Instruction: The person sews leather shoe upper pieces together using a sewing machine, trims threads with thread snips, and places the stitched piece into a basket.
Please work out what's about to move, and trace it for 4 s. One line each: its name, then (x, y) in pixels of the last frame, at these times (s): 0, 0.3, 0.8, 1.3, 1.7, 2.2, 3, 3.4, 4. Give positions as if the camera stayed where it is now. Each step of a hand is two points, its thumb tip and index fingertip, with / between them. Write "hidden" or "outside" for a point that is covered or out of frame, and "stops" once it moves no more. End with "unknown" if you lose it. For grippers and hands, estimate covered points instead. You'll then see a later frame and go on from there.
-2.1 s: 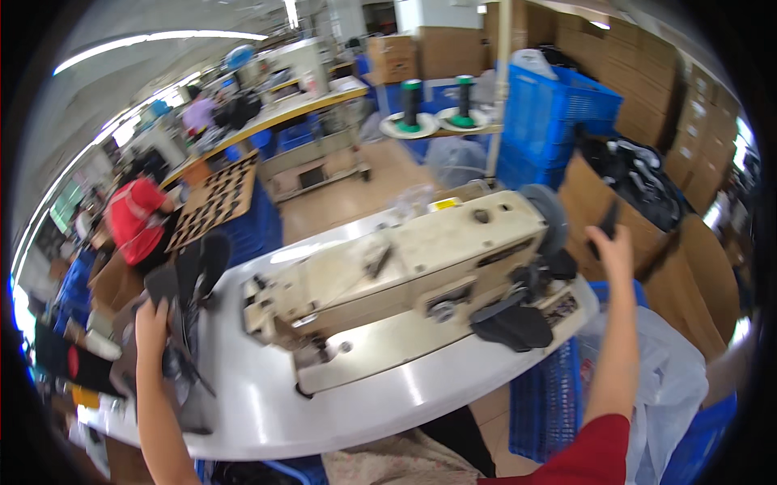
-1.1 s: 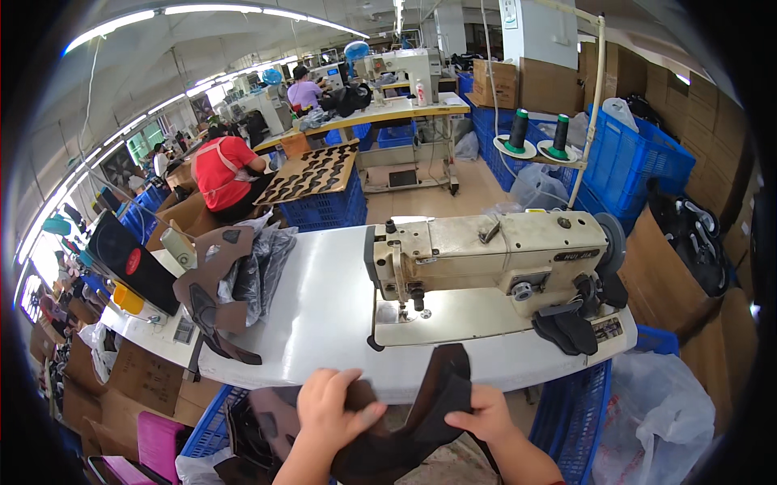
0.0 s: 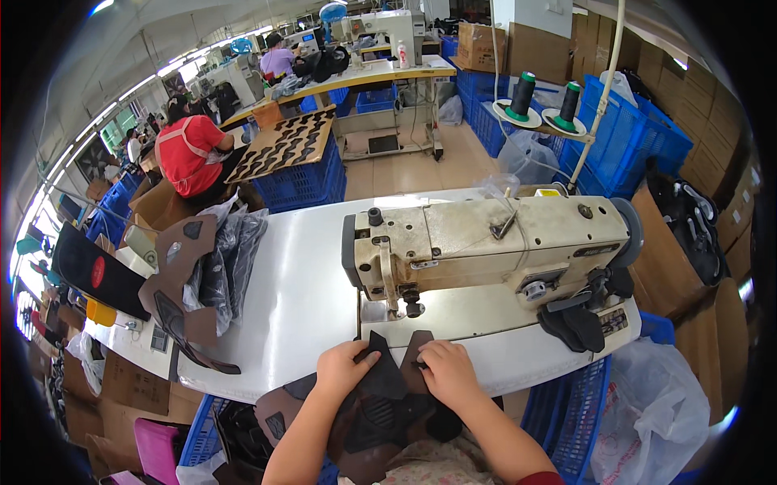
brown leather shoe upper: (376, 418) (378, 405) (381, 405) (383, 408) (382, 407) (385, 408) (393, 396) stops
black leather piece: (382, 371) (377, 359) (383, 341) (384, 339) (384, 337) (384, 334) (382, 328) stops
left hand: (379, 356)/(366, 347) (375, 341)/(361, 340) (383, 355)/(382, 332) (384, 357)/(383, 328) (384, 359)/(384, 328) (383, 359)/(390, 330) (387, 346)/(391, 317) stops
right hand: (424, 368)/(423, 354) (410, 354)/(411, 343) (404, 370)/(411, 343) unknown

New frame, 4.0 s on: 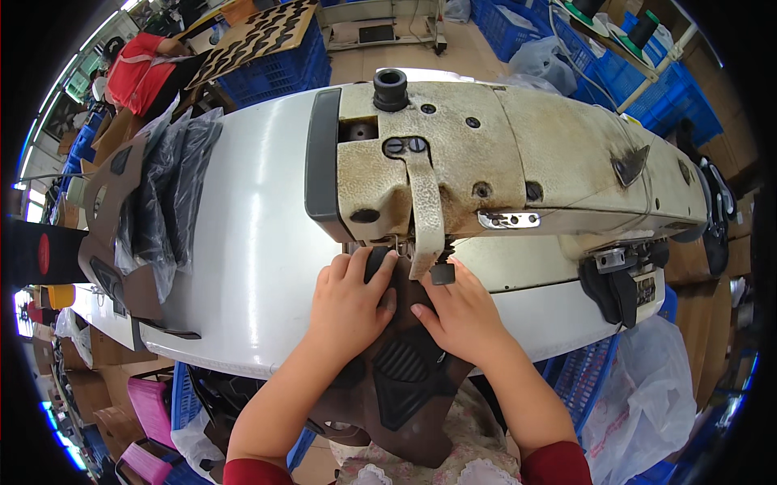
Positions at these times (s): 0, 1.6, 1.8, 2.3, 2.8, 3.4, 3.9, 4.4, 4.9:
brown leather shoe upper: (397, 364) (397, 367) (397, 366) (396, 366) (396, 363) (391, 358) (391, 349) (389, 346) (391, 324)
left hand: (388, 293)/(391, 253) (385, 297)/(391, 261) (386, 297)/(391, 261) (374, 282)/(361, 253) (384, 305)/(358, 260) (383, 279)/(363, 245) (372, 288)/(367, 250) (368, 272)/(366, 245) (369, 247)/(360, 244)
right hand: (417, 310)/(429, 288) (414, 312)/(418, 271) (415, 310)/(422, 282) (415, 316)/(411, 293) (407, 329)/(403, 302) (408, 317)/(405, 289) (416, 332)/(400, 312) (414, 322)/(401, 303) (416, 297)/(411, 275)

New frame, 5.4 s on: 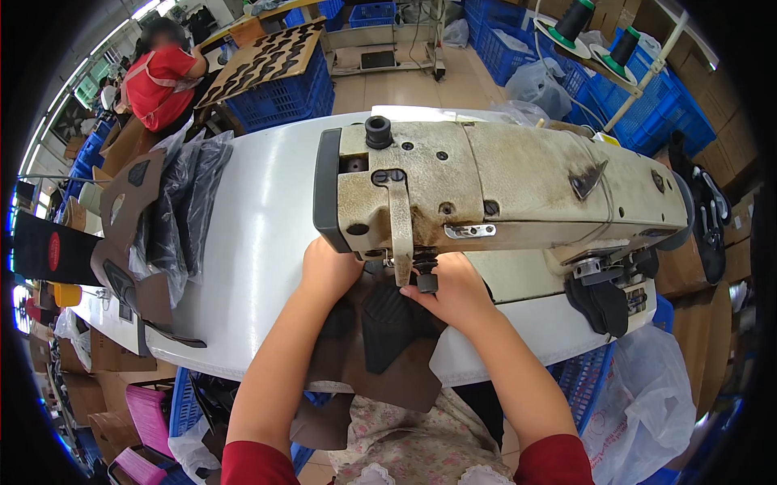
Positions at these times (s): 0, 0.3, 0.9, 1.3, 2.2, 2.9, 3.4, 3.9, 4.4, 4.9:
brown leather shoe upper: (387, 321) (387, 313) (390, 319) (423, 326) (457, 310) (460, 316) (455, 314) (454, 308) (440, 317) (453, 305)
left hand: (357, 251)/(354, 242) (362, 236)/(360, 221) (356, 241)/(355, 221) (352, 270)/(348, 252) (345, 267)/(366, 260) (346, 266)/(365, 260) (346, 258)/(360, 251) (345, 243)/(363, 238) (333, 243)/(353, 233) (335, 244)/(359, 242)
right hand: (406, 293)/(418, 271) (410, 281)/(417, 269) (414, 286)/(431, 278) (423, 260)/(430, 261) (367, 328)/(369, 309) (367, 321)/(363, 304) (362, 308)/(359, 292) (362, 296)/(362, 279) (327, 453)/(322, 423) (418, 416)/(474, 367)

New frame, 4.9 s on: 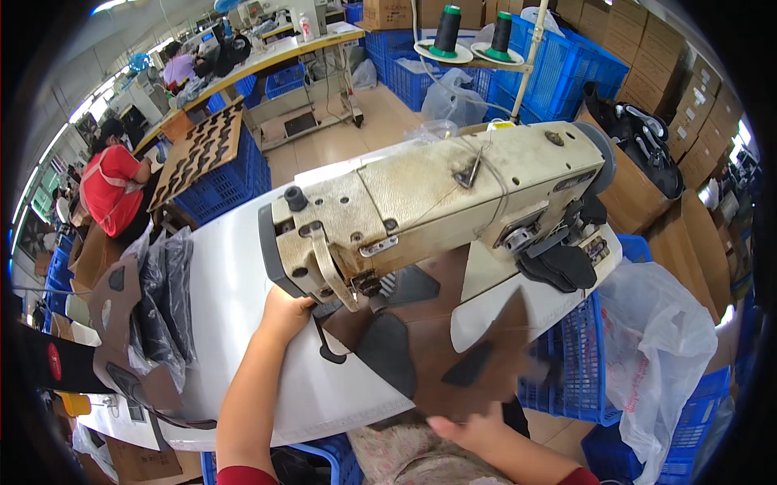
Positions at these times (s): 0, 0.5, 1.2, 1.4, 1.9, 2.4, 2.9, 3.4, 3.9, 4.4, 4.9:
brown leather shoe upper: (419, 321) (418, 299) (411, 297) (417, 294) (428, 294) (434, 290) (435, 289) (438, 289) (444, 293) (447, 292) (447, 286)
black leather piece: (325, 308) (328, 313) (307, 311) (299, 313) (300, 328) (297, 332) (292, 331) (287, 332) (282, 334) hidden hidden
left hand: (302, 304)/(321, 295) (313, 321)/(321, 313) (336, 336)/(342, 313) (338, 334)/(346, 313) (347, 346)/(354, 322) (349, 350)/(356, 324) (346, 344)/(352, 318) (343, 340)/(348, 320) (346, 332)/(349, 321) (343, 340)/(347, 329) (343, 340)/(355, 317)
right hand: (427, 427)/(458, 367) (402, 316)/(438, 261) (405, 354)/(401, 322) (379, 332)/(366, 316) (387, 335)/(377, 327) (392, 332)/(387, 327) (391, 330)/(388, 326) (387, 331)/(385, 328) (385, 332)/(383, 324) (386, 323)/(389, 323) (383, 316)/(387, 316)

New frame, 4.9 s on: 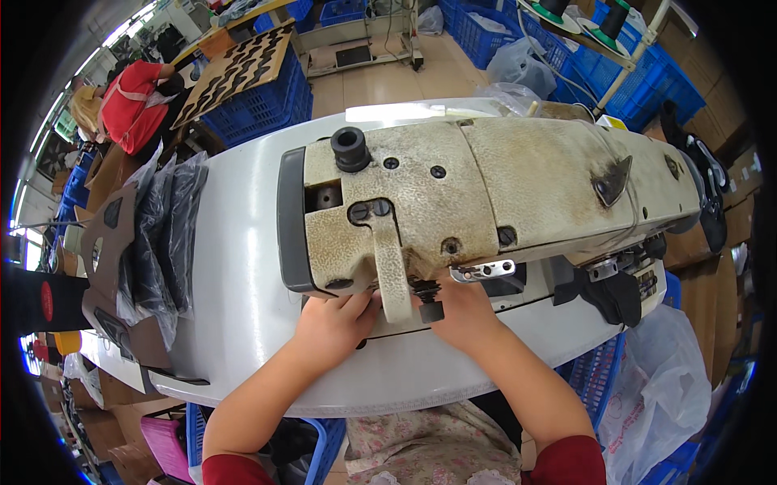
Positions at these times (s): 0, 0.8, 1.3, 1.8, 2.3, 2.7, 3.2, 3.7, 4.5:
brown leather shoe upper: (500, 285) (553, 277) (548, 267) (542, 273) (542, 273) (540, 273) (539, 271) (529, 266) (512, 264)
grey sewing machine handwheel: (692, 194) (692, 194) (692, 194) (692, 194) (692, 194) (692, 194) (692, 194) (674, 188) (697, 199)
left hand: (365, 317)/(385, 294) (357, 314)/(367, 305) (362, 288)/(362, 270) (359, 288)/(362, 261) (357, 285)/(361, 262) (362, 285)/(365, 259) (362, 286)/(369, 261) (362, 282)/(368, 270) (342, 271)/(351, 255)
right hand: (420, 301)/(423, 301) (416, 296)/(416, 288) (412, 274)/(405, 263) (415, 268)/(407, 257) (418, 269)/(410, 261) (421, 268)/(412, 259) (425, 326)/(412, 306) (679, 150)/(678, 154) (665, 247)/(663, 238)

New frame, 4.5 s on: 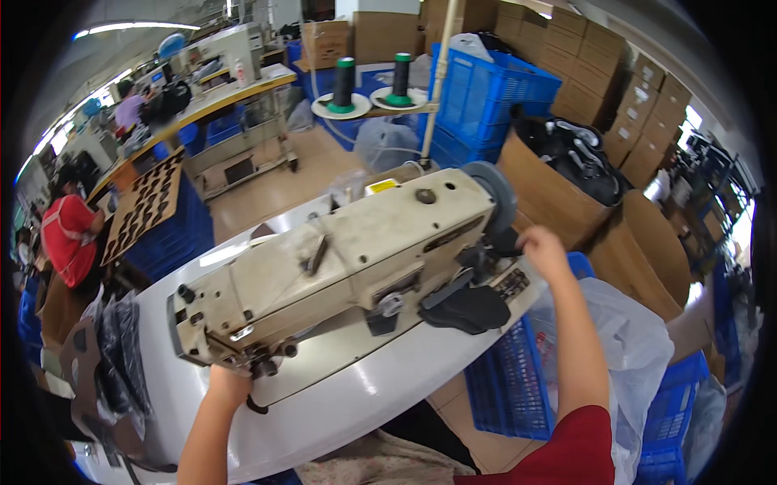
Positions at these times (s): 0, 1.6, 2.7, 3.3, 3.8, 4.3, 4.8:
brown leather shoe upper: (381, 321) (208, 326) (210, 324) (199, 400) (194, 410) (189, 430) (188, 429)
black leather piece: hidden (229, 389) (234, 385) (239, 412) (216, 430) (221, 385) (224, 386)
black thread snips: hidden (256, 378) (252, 372) (292, 421) (281, 425) (235, 420) (226, 420)
left hand: (250, 363)/(253, 350) (245, 394)/(228, 375) (246, 386)/(232, 376) (267, 448)/(229, 424) (216, 471)/(209, 453) outside/(199, 478) outside/(199, 478)
right hand: (523, 244)/(518, 237) (274, 383)/(268, 374) (273, 386)/(276, 382) (286, 435)/(285, 417) (276, 435)/(279, 431) (228, 432)/(223, 417) (219, 431)/(207, 410)

